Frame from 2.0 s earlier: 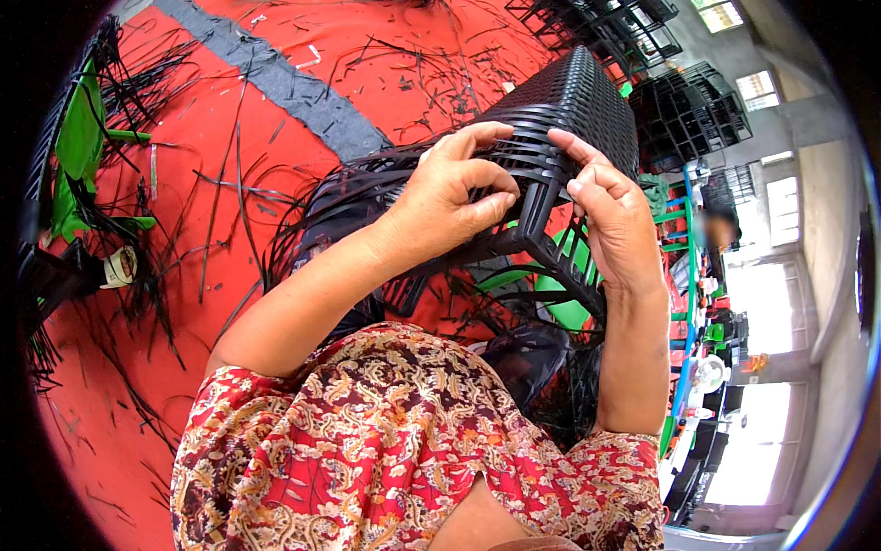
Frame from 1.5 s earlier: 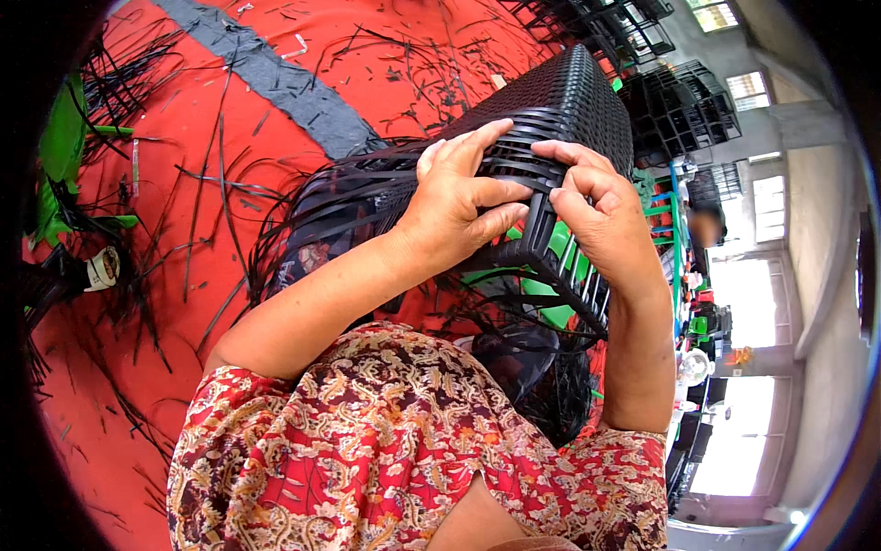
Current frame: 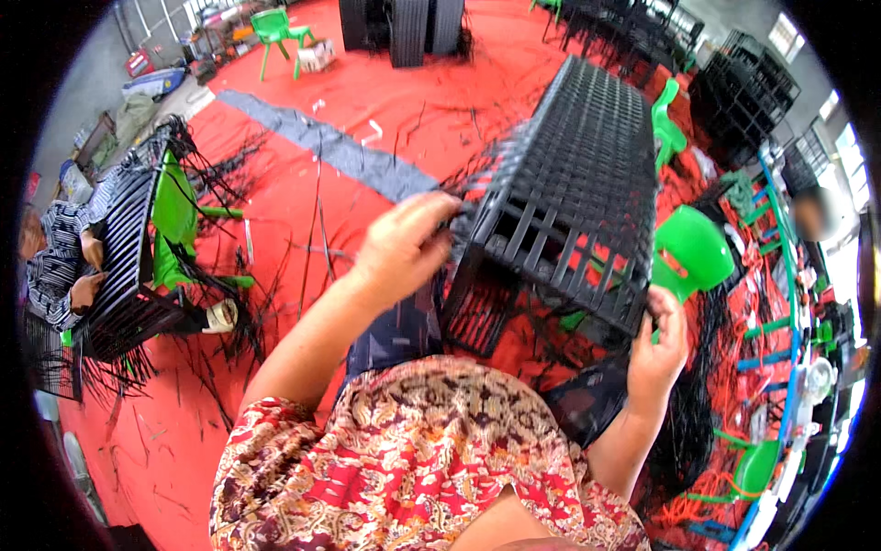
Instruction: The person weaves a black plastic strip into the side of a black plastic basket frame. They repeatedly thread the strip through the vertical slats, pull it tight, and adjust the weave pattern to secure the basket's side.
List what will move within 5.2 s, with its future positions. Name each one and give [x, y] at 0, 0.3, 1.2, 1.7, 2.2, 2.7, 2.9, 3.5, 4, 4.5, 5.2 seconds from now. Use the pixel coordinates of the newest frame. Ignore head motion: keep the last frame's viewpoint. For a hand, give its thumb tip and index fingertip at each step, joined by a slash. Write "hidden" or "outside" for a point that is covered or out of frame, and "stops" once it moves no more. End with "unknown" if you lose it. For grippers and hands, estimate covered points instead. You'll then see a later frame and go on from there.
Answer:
black woven basket frame: [562, 207] [575, 181] [568, 199] [567, 191] [572, 203] [576, 188] [581, 194] [576, 197] [580, 195] [675, 241] [699, 275]
long black plastic strip: [647, 292] [642, 306] [648, 311] [640, 292] [656, 302] [623, 278] [634, 279] [631, 293] [624, 282] [633, 275] [619, 272]
left hand: [432, 233]/[448, 203] [450, 218]/[457, 203] [449, 213]/[455, 199] [340, 265]/[338, 260] [460, 216]/[464, 201] [358, 231]/[358, 217] [413, 230]/[420, 204] [382, 214]/[405, 185] [386, 217]/[396, 196] [571, 247]/[597, 229] [596, 242]/[610, 232]
right hand: [642, 315]/[651, 291] [641, 318]/[647, 303] [652, 327]/[651, 312] [655, 291]/[660, 276] [655, 320]/[658, 304] [639, 298]/[645, 284] [643, 301]/[646, 286] [647, 317]/[659, 292] [657, 307]/[661, 298] [647, 289]/[638, 272] [624, 284]/[625, 276]

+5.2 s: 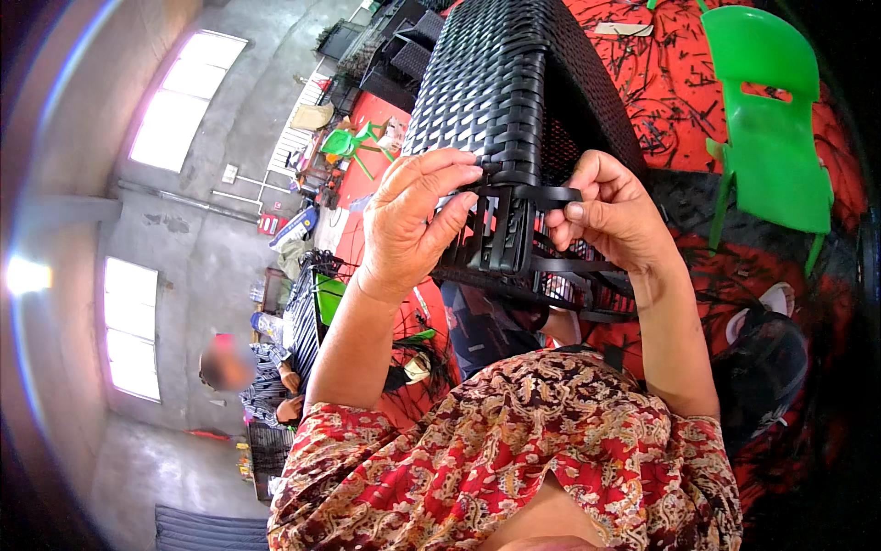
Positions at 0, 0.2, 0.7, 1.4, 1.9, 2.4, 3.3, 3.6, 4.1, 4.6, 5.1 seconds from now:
black woven basket frame: [509, 145] [530, 131] [570, 136] [581, 149] [581, 144] [538, 138] [429, 161] [440, 153] [438, 154] [431, 148] [443, 150]
long black plastic strip: [548, 194] [554, 191] [553, 191] [548, 194] [538, 189] [526, 184] [529, 186] [556, 185] [555, 184] [534, 175] [533, 179]
left hand: [470, 196]/[475, 174] [484, 202]/[500, 177] [498, 234]/[517, 183] [496, 242]/[518, 181] [498, 238]/[514, 180] [492, 211]/[499, 180] [484, 192]/[494, 186] [515, 201]/[516, 185] [517, 195]/[510, 176] [500, 192]/[493, 173] [502, 193]/[497, 172]
right hand: [577, 201]/[579, 188] [579, 201]/[582, 185] [574, 203]/[575, 185] [565, 212]/[567, 194] [541, 201]/[548, 189] [523, 216]/[537, 199] [546, 207]/[550, 192] [575, 206]/[583, 195] [573, 207]/[567, 179] [549, 201]/[554, 175] [562, 197]/[565, 180]

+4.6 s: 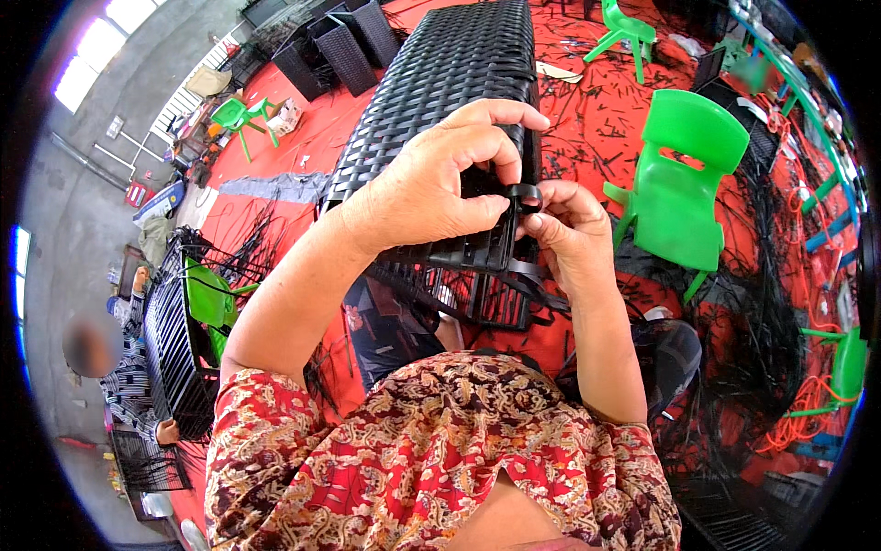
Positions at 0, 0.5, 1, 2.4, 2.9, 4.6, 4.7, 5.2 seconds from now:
black woven basket frame: [447, 138] [465, 144] [458, 136] [438, 146] [440, 147] [436, 142] [439, 141] [447, 139]
long black plastic strip: [526, 193] [525, 196] [505, 186] [549, 195] [554, 191] [538, 193] [538, 194] [544, 200]
left hand: [494, 200]/[500, 181] [496, 202]/[505, 181] [480, 194]/[523, 163] [343, 213]/[337, 199] [354, 215]/[349, 204] [329, 212]/[324, 210] [327, 217]/[323, 216] [383, 202]/[402, 162]
right hand: [527, 218]/[534, 196] [540, 217]/[544, 203] [509, 211]/[519, 199] [556, 194]/[537, 177] [567, 196]/[543, 187] [525, 181]/[504, 180] [533, 181]/[514, 181] [546, 187]/[524, 182]

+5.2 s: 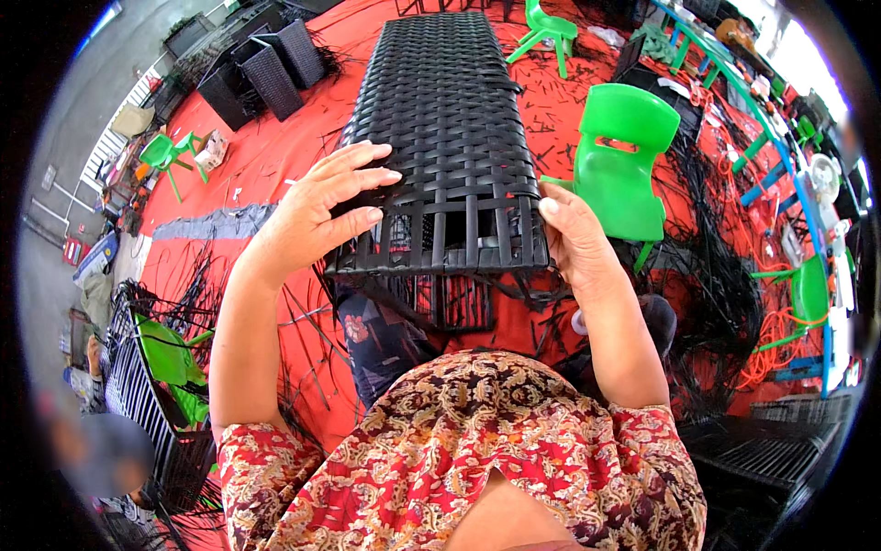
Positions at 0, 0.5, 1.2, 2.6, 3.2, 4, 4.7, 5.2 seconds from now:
long black plastic strip: [534, 201] [531, 191] [496, 173] [494, 212] [643, 214] [525, 206] [649, 198] [673, 238]
left hand: [381, 219]/[394, 178] [375, 209]/[390, 177] [467, 175]/[497, 145] [506, 187]/[511, 187] [510, 121]/[535, 176] [299, 66]/[377, 55] [606, 181]/[597, 171] [626, 212]/[610, 224]
right hand: [539, 190]/[510, 187] [540, 183]/[508, 185] [510, 169]/[483, 175] [508, 227]/[504, 235] [792, 235]/[790, 224] [499, 234]/[483, 222] [720, 193]/[708, 165] [748, 342]/[743, 334]

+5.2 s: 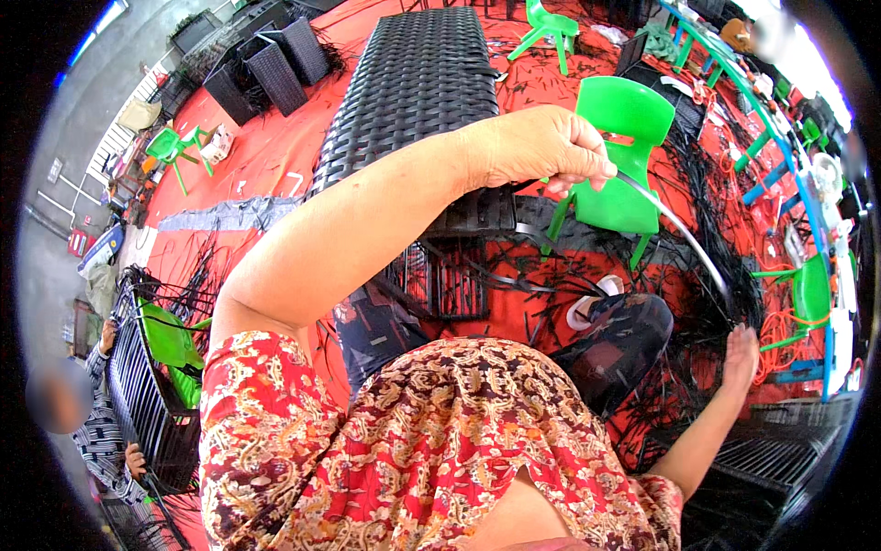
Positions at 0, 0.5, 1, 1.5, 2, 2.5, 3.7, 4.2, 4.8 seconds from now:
long black plastic strip: [672, 220] [579, 274] [605, 204] [594, 265] [603, 284] [630, 246] [559, 229] [600, 223] [529, 181]
left hand: [614, 174]/[600, 189] [685, 190]/[672, 119] [598, 221]/[625, 201] [619, 260]/[632, 286] [571, 264]/[590, 259] [384, 148]/[421, 162] [577, 231]/[603, 221] [619, 320]/[623, 303] [452, 195]/[454, 183]
right hand: [752, 334]/[747, 326] [805, 262]/[809, 244] [679, 291]/[674, 296] [717, 306]/[712, 315] [746, 281]/[737, 278] [728, 297]/[719, 296] [731, 262]/[735, 234] [602, 237]/[576, 245] [554, 175]/[586, 205]

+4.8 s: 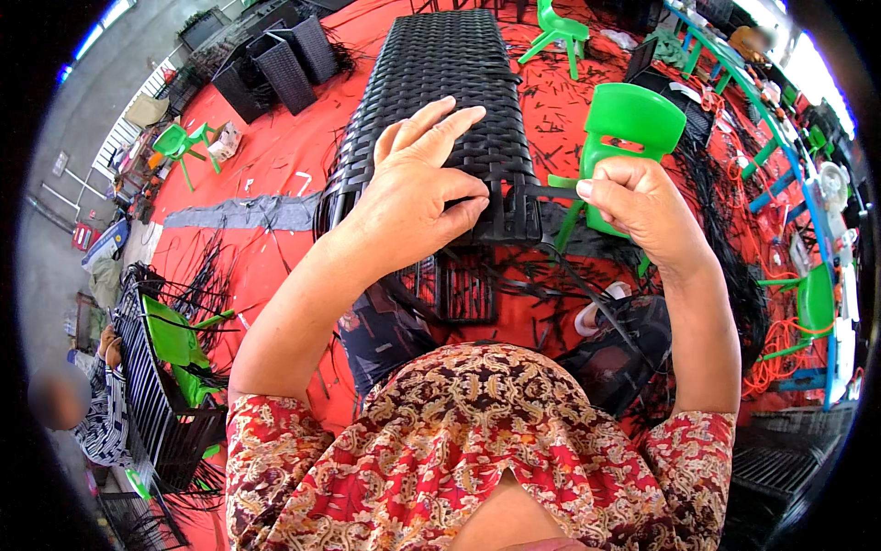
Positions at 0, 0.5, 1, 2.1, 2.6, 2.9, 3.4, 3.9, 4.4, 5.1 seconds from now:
black woven basket frame: [440, 135] [444, 134] [442, 134] [457, 140] [458, 140] [464, 127] [462, 128] [466, 136] [452, 136] [444, 144]
long black plastic strip: [553, 191] [534, 197] [520, 201] [477, 193] [475, 197] [481, 185] [432, 180] [446, 189] [399, 178] [414, 198]
left hand: [472, 203]/[475, 191] [480, 210]/[484, 195] [480, 208]/[479, 192] [441, 198]/[439, 193] [459, 200]/[458, 194] [468, 192]/[463, 192] [404, 191]/[405, 184] [433, 200]/[438, 196] [371, 167]/[370, 167] [377, 230]/[372, 218]
right hand: [580, 186]/[611, 218] [556, 183]/[587, 212] [545, 195]/[569, 224] [496, 192]/[519, 198] [477, 204]/[500, 200] [487, 198]/[510, 192] [445, 184]/[469, 185] [448, 197]/[472, 196] [426, 182]/[425, 164] [419, 184]/[440, 202]

